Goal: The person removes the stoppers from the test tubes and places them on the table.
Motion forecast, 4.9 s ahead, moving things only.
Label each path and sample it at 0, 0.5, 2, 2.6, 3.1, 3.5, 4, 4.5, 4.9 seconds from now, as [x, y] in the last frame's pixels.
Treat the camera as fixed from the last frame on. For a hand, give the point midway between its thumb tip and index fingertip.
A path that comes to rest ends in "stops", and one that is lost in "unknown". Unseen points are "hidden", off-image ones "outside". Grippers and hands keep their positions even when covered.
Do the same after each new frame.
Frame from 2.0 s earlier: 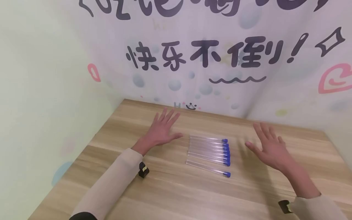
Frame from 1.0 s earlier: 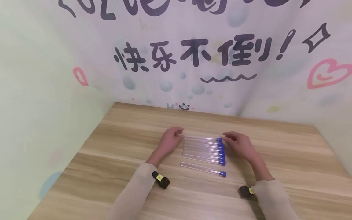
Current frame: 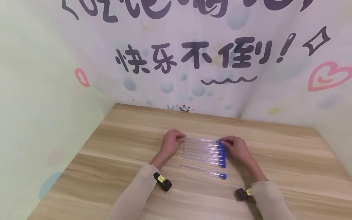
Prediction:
clear test tube: [201, 140] [205, 132] stops
blue stopper: [219, 142] [223, 134] [221, 134] [221, 136] [222, 135] [225, 134] stops
left hand: [185, 137] [188, 130] stops
right hand: [221, 141] [223, 133] [220, 134] [220, 136] [222, 136] [224, 135] stops

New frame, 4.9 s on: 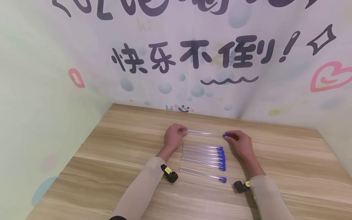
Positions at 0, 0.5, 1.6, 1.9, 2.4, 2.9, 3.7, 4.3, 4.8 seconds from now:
left hand: [186, 130] [186, 130] [185, 129] [184, 131] [182, 137] [183, 140] stops
right hand: [225, 135] [225, 135] [231, 132] [232, 133] [226, 141] [223, 145] stops

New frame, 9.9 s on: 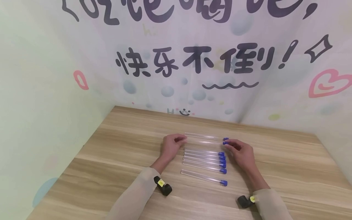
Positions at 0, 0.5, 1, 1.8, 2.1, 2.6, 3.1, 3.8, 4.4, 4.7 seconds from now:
right hand: [225, 143] [227, 144] [227, 144] [227, 143] [228, 142] [229, 140] [226, 143] [225, 150] stops

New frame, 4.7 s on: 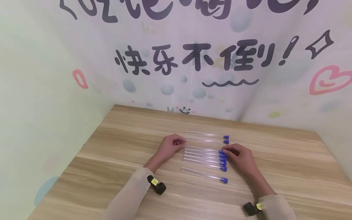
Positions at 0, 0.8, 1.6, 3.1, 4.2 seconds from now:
blue stopper: [222, 152] [222, 150] [224, 145] [225, 144] [222, 147]

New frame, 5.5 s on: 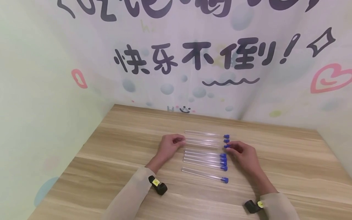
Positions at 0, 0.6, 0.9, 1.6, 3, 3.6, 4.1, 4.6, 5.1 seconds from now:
left hand: [185, 141] [186, 142] [187, 143] [187, 143] [188, 146] [187, 149] [188, 150] [188, 149] [188, 146]
right hand: [226, 146] [226, 147] [227, 147] [227, 146] [226, 151] [224, 153] [223, 154] [223, 154] [224, 150]

